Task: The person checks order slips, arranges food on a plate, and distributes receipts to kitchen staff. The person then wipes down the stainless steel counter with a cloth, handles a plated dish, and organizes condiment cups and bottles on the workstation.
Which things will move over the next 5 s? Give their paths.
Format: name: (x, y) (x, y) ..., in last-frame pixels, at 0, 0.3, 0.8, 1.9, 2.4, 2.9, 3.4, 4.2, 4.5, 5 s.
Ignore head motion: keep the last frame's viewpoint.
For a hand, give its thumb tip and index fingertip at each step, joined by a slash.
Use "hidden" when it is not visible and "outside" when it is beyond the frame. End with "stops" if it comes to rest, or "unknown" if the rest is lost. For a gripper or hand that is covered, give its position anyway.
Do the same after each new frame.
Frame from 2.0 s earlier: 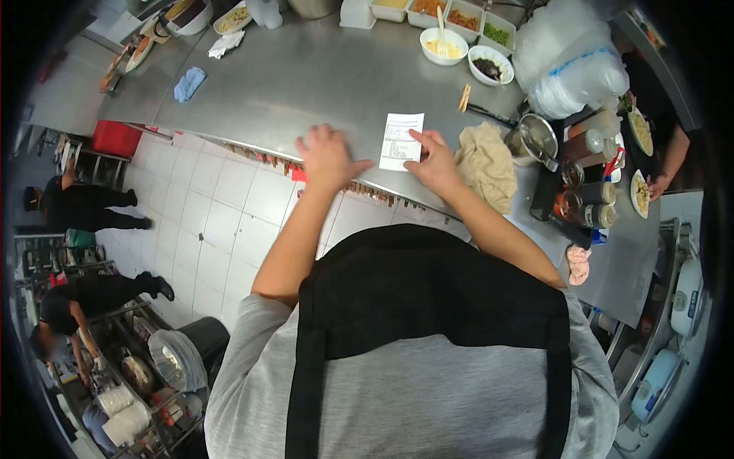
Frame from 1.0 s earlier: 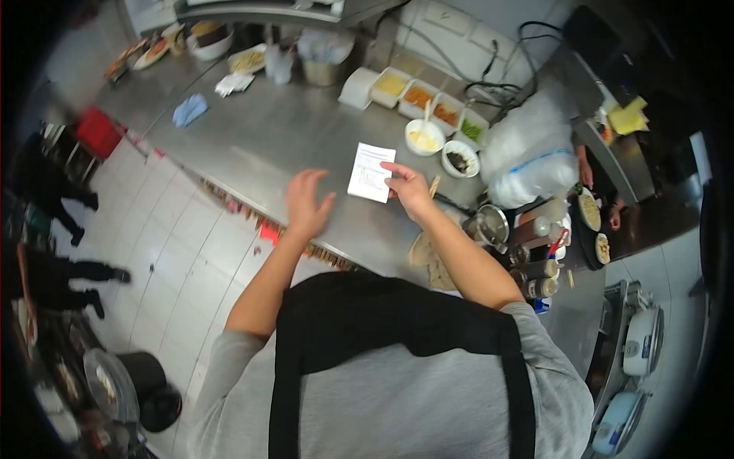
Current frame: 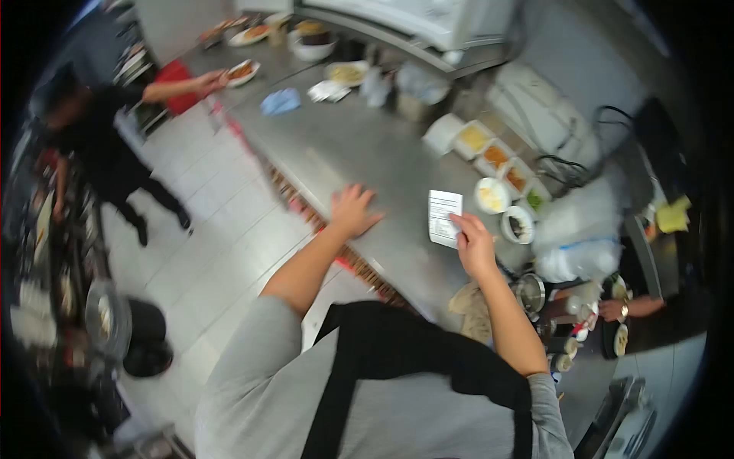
white printed order slip: (445, 218) (672, 107) hidden hidden hidden hidden hidden hidden hidden hidden
white plate of fried chicken: (241, 73) (241, 73) (241, 73) (254, 60) (289, 90) (422, 241) (480, 269) (514, 298) (552, 349) (592, 400)
left hand: (379, 218)/(371, 193) (381, 218)/(376, 194) (375, 212)/(369, 187) (258, 75)/(253, 75) (277, 115)/(289, 109) (392, 229)/(413, 218) (453, 265)/(468, 254) (492, 286)/(499, 281) (529, 331)/(534, 323) (584, 387)/(587, 374)
right hand: (461, 232)/(453, 215) (678, 143)/(682, 121) unknown

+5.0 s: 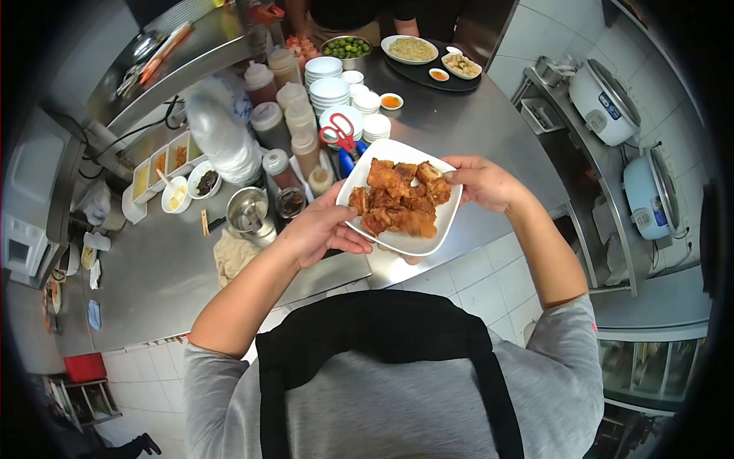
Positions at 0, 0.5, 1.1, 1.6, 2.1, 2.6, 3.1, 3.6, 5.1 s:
white plate of fried chicken: (399, 197) (449, 141) (445, 145) (448, 146) (459, 110) (460, 105) (460, 105) (460, 105) hidden
left hand: (354, 211)/(361, 184) (438, 147)/(447, 109) (441, 155)/(460, 152) (444, 135)/(457, 135) (522, 180)/(543, 165) (435, 22)/outside (149, 342)/(134, 345) (141, 348)/(136, 345) (160, 313)/(147, 311)
right hand: (448, 178)/(429, 172) (486, 137)/(471, 135) (469, 140)/(456, 139) (471, 143)/(460, 142) (475, 124)/(471, 121) (500, 90)/(510, 88) unknown

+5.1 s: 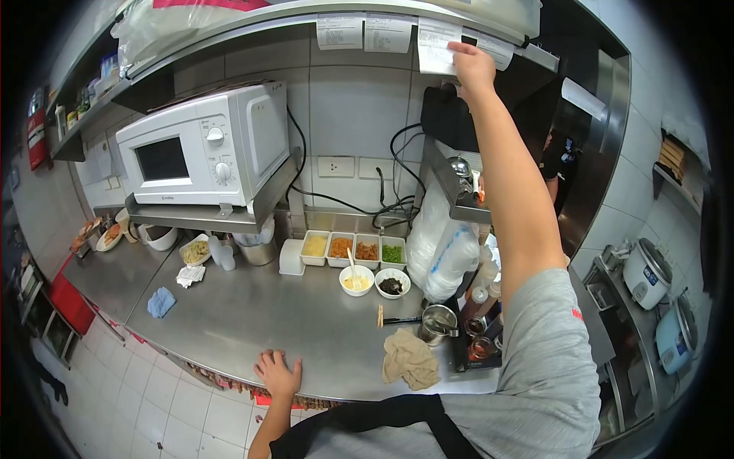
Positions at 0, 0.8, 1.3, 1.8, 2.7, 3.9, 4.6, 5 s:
strip of printed receipts: (450, 83) (450, 83) (462, 78) (481, 86) (457, 83) (409, 109) (256, 185) (231, 231)
torn-off white receipt: hidden hidden hidden hidden hidden hidden (289, 203) (264, 40)
left hand: (299, 363)/(281, 354) (299, 364)/(282, 353) (298, 360)/(281, 347) (319, 345)/(302, 331) (313, 360)/(300, 349) (349, 317)/(338, 301) (197, 187)/(231, 171) (196, 215)/(204, 204)
right hand: (455, 59)/(449, 45) (469, 50)/(470, 40) (468, 80)/(488, 75) (514, 80)/(518, 83) (480, 97)/(493, 84) (439, 106)/(423, 93) (308, 195)/(287, 186) (276, 39)/(273, 28)

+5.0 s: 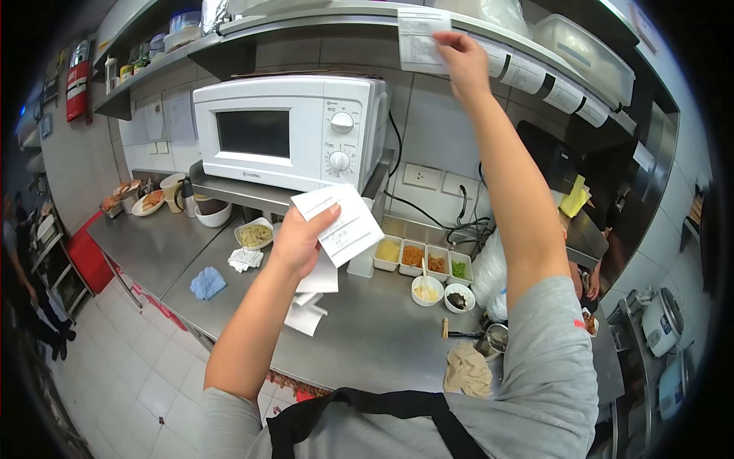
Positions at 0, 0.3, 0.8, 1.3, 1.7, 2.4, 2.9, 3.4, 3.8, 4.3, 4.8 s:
strip of printed receipts: (338, 227) (314, 233) (299, 252) (329, 318) (331, 307) (335, 331) (357, 318) (367, 306) (368, 310) (376, 299) (388, 301)
torn-off white receipt: (423, 40) (357, 46) hidden hidden hidden hidden hidden hidden hidden hidden hidden
left hand: (337, 207)/(341, 197) (307, 212)/(320, 212) (293, 224)/(309, 229) (344, 357)/(350, 343) (321, 354)/(316, 327) (333, 325)/(330, 300) (354, 293)/(349, 289) (364, 280)/(360, 279) (358, 285)/(356, 284) (366, 270)/(374, 262) (398, 284)/(392, 279)
right hand: (437, 45)/(435, 32) (367, 47)/(369, 36) (357, 122)/(356, 113) (320, 285)/(317, 243) (332, 270)/(325, 253) (351, 319)/(353, 297) (373, 294)/(375, 289) (378, 281)/(379, 281) (384, 282)/(386, 284) (388, 285)/(385, 282) (401, 283)/(403, 286)

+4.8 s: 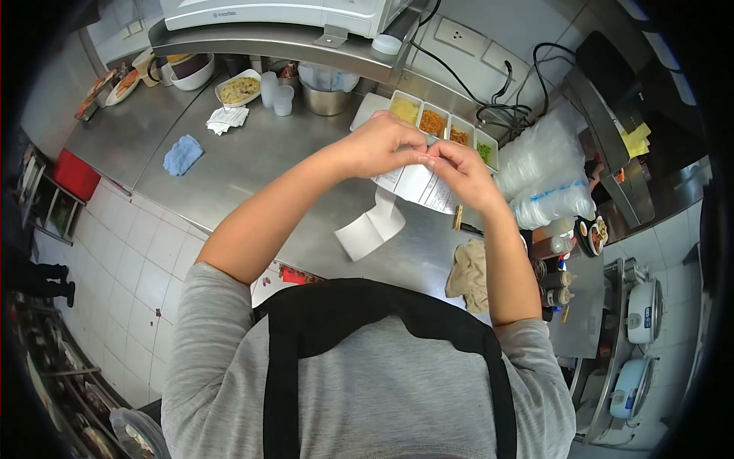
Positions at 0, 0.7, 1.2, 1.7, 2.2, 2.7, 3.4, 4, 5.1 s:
strip of printed receipts: (407, 184) (385, 161) (372, 199) (413, 167) (438, 200) (411, 206) (360, 133) (303, 138) (281, 200)
torn-off white receipt: hidden (458, 189) (427, 180) (453, 205) hidden hidden (482, 106) hidden hidden
left hand: (424, 162)/(415, 153) (392, 136)/(387, 136) (374, 138)/(371, 130) (396, 167)/(409, 164) (427, 206)/(430, 200) (409, 214)/(410, 210) (344, 127)/(357, 122) (293, 135)/(307, 129) (252, 182)/(280, 181)
right hand: (428, 161)/(429, 165) (462, 157)/(464, 160) (430, 165)/(438, 161) (467, 189)/(474, 176) (466, 179)/(468, 179) (428, 182)/(420, 180) (510, 109)/(507, 90) unknown

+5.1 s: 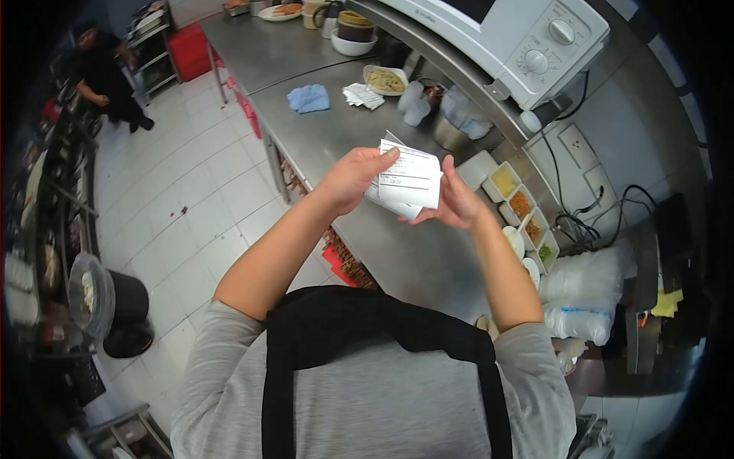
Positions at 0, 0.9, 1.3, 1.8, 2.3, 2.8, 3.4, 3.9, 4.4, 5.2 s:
strip of printed receipts: (407, 179) (132, 170) (108, 148) (114, 98) (86, 92) (67, 96) hidden hidden hidden hidden
torn-off white receipt: hidden (172, 101) (109, 121) (131, 61) (95, 69) (69, 88) hidden hidden hidden hidden
left hand: (396, 151)/(412, 166) (136, 182)/(139, 175) (109, 158)/(107, 151) (113, 98)/(110, 94) (83, 93)/(83, 94) (64, 94)/(64, 97) unknown
right hand: (448, 152)/(411, 156) (170, 109)/(171, 108) (113, 120)/(113, 122) (134, 56)/(135, 58) (96, 70)/(95, 69) (70, 90)/(66, 88) unknown

